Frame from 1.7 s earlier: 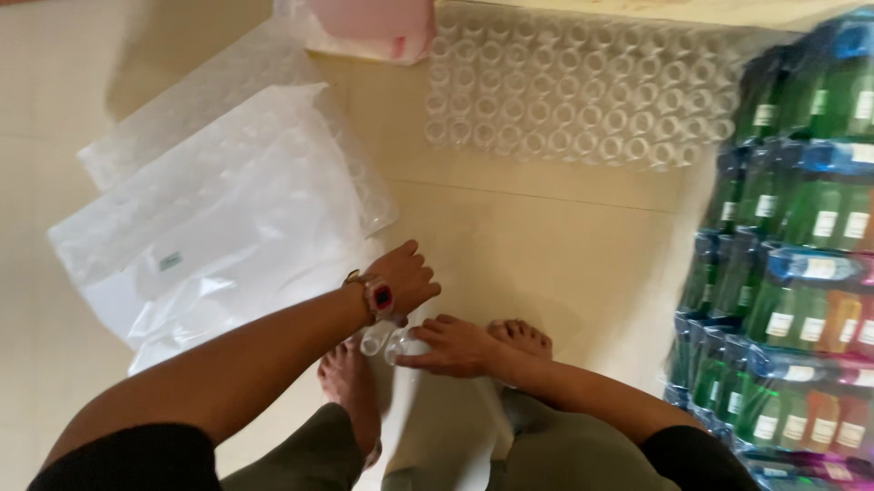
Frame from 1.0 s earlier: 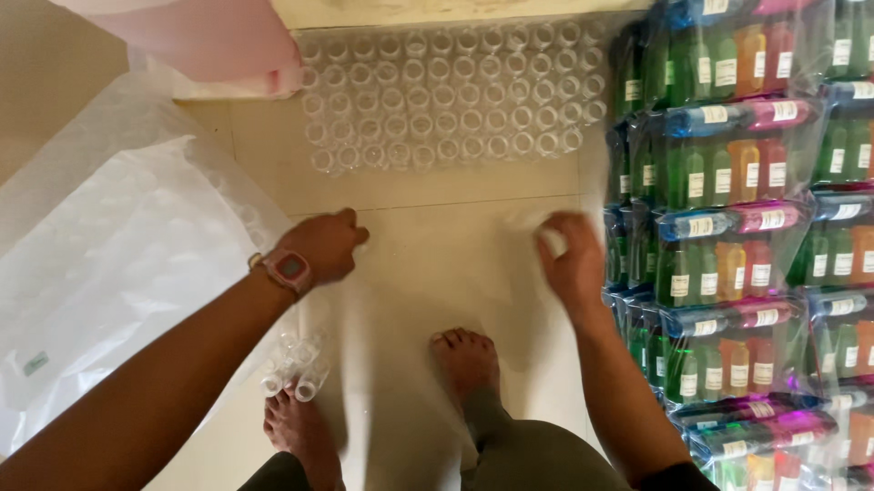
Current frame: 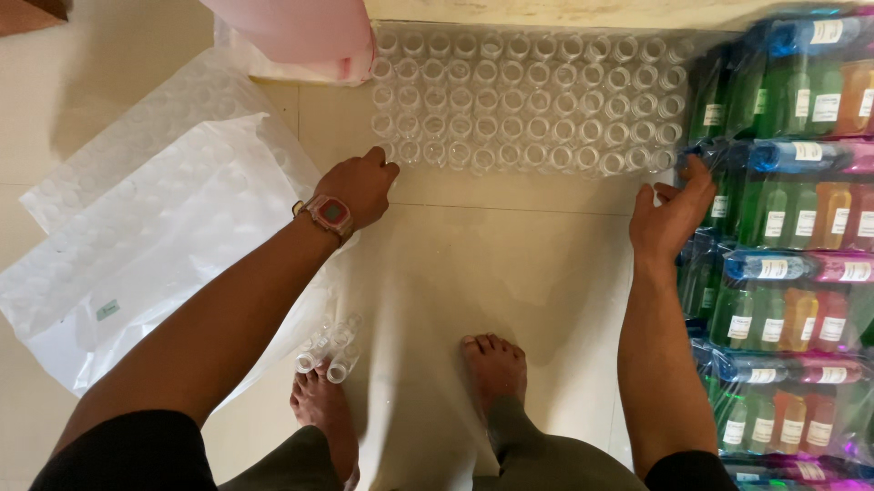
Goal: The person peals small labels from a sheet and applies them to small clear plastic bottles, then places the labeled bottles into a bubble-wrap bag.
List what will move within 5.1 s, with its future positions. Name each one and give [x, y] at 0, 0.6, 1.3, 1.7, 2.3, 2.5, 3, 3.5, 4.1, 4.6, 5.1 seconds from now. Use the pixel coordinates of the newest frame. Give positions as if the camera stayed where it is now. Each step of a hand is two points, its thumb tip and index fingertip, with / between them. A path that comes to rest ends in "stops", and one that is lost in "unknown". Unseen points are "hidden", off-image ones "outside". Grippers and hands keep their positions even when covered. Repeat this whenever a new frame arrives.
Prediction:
left hand: [378, 196]/[382, 189] [385, 191]/[389, 184] [401, 146]/[405, 113] unknown
right hand: [649, 191]/[696, 158] [614, 227]/[651, 205] [580, 269]/[588, 260] outside outside outside outside outside outside [680, 437]/[848, 377] [661, 431]/[726, 346]

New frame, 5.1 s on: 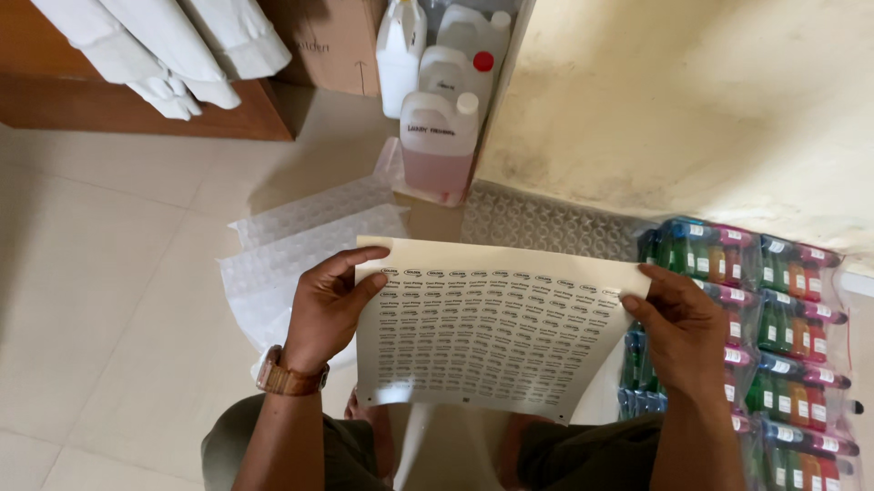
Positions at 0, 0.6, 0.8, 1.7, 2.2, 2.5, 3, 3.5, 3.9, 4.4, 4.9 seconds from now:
printed label sheet: [489, 327] [499, 297] [495, 301] [472, 343] [494, 333] [498, 350] [489, 373] [490, 375] [500, 389] [486, 490] outside
left hand: [386, 284]/[389, 261] [385, 298]/[385, 262] [381, 290]/[378, 258] [401, 280]/[404, 286] [442, 307]/[445, 302] [457, 333]/[452, 317] [447, 330]/[455, 315] [464, 340]/[463, 342] [474, 357]/[462, 338] [442, 403]/[420, 407] [377, 449]/[375, 463]
right hand: [629, 307]/[645, 275] [636, 313]/[640, 285] [622, 320]/[633, 287] [581, 342]/[589, 302] [517, 336]/[523, 337] [518, 342]/[522, 346] [513, 348]/[514, 348] [480, 350]/[485, 342] [492, 359]/[504, 362] [504, 406]/[545, 409] [569, 434]/[590, 420]

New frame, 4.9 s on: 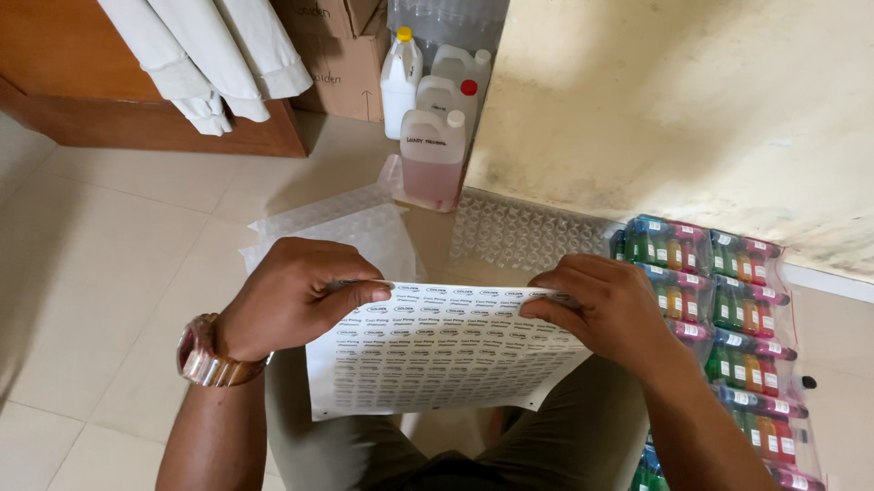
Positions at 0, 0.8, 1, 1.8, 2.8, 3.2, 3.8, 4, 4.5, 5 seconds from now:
printed label sheet: [444, 348] [452, 375] [488, 361] [461, 448] [555, 412] [590, 398] [557, 399] [558, 401] [545, 384] [541, 370]
left hand: [388, 292]/[387, 303] [392, 309]/[394, 318] [450, 339]/[446, 311] [495, 341]/[500, 348] [440, 376]/[428, 374] [486, 416]/[470, 429] [447, 324]/[449, 307] [397, 329]/[396, 334] [362, 361]/[364, 365] [345, 297]/[340, 276]
right hand: [521, 307]/[536, 299] [537, 322]/[552, 325] [533, 334]/[540, 338] [541, 349]/[563, 352] [660, 304]/[665, 302] [581, 296]/[576, 272] [514, 308]/[504, 293] [513, 308]/[506, 292] [502, 310]/[494, 295] [506, 306]/[491, 295]

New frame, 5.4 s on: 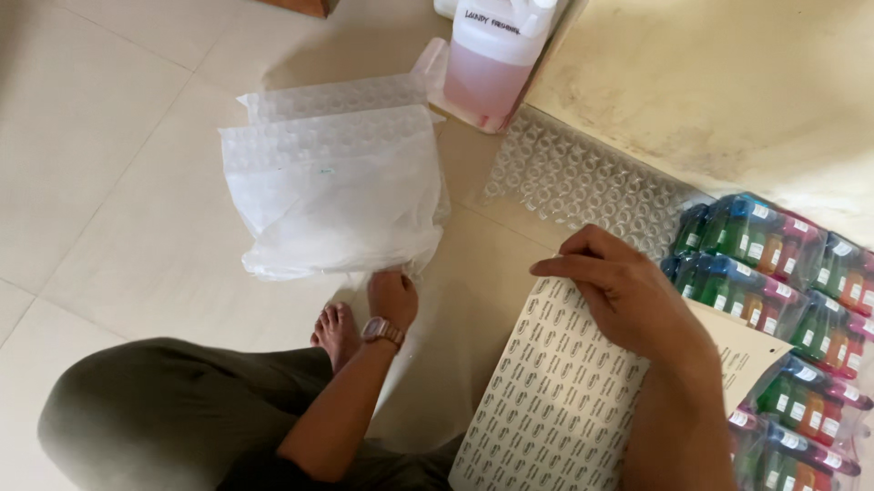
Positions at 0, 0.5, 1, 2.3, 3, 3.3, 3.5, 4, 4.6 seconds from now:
printed label sheet: [594, 396] [587, 414] [587, 413] [535, 415] [540, 408] [535, 409] [552, 412] [531, 409] [529, 407]
left hand: [411, 287]/[413, 295] [539, 331]/[536, 333] [539, 331]/[540, 335] [509, 299]/[518, 307] [534, 307]/[526, 321] [540, 309]/[536, 308] [538, 307]/[532, 316] [527, 307]/[526, 301] [527, 302]/[522, 304]
right hand: [572, 281]/[534, 278] [556, 300]/[528, 296] [557, 306]/[545, 307] [530, 286]/[520, 283] [555, 278]/[552, 264] [548, 273]/[543, 259] [548, 279]/[534, 259] [541, 289]/[537, 261] [535, 281]/[528, 279]

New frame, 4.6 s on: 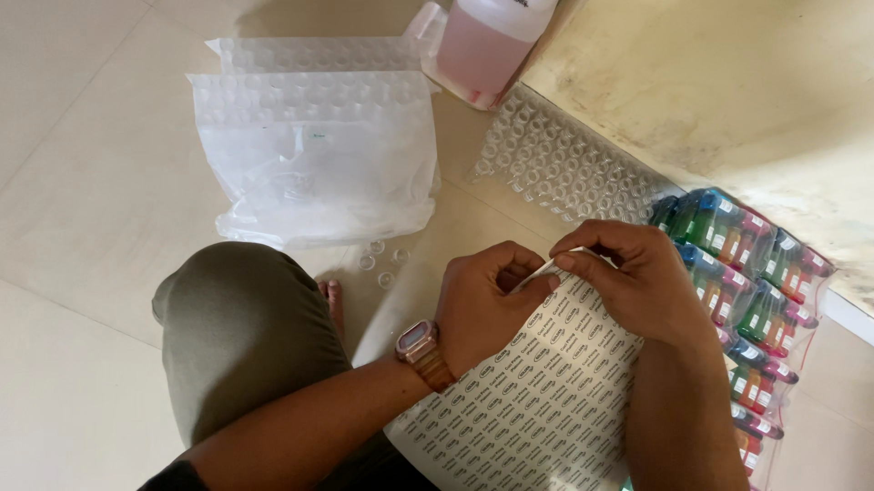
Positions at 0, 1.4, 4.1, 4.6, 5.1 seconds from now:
printed label sheet: [549, 386] [545, 388] [582, 357] stops
translucent plastic bag of bottles: [320, 161] [320, 161] [320, 161] [328, 136] [320, 130]
left hand: [550, 282]/[544, 285] [532, 296]/[532, 263] [305, 182]/[303, 136] [324, 130]/[330, 93] [381, 145]/[362, 142]
right hand: [559, 263]/[551, 260] [563, 256]/[543, 262] [607, 232]/[622, 212] [611, 240]/[626, 223] [610, 232]/[627, 213]

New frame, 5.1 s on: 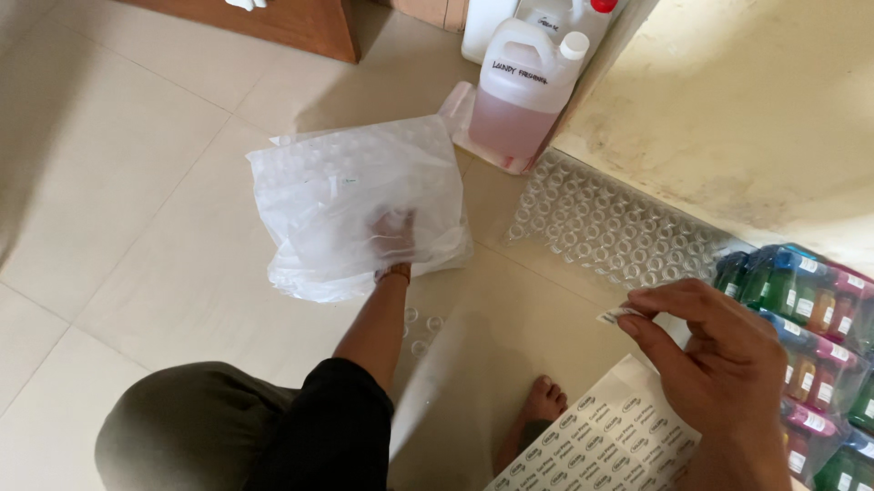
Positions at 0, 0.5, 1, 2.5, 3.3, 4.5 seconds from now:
small white label: [615, 315] [624, 304] [578, 304] [536, 302] [531, 300] [528, 313]
small clear plastic bottle: hidden [444, 261] [505, 249] [520, 273] stops
translucent plastic bag of bottles: [359, 209] [359, 215] [342, 219] stops
left hand: [415, 218]/[397, 216] [451, 281]/[444, 269] [498, 272]/[509, 214] [515, 311]/[519, 247] [522, 310]/[516, 250] [515, 308]/[513, 253]
right hand: [622, 324]/[637, 306] [635, 308]/[638, 310] [581, 318]/[599, 284] [542, 318]/[606, 233] [526, 317]/[577, 248] [534, 314]/[558, 275]

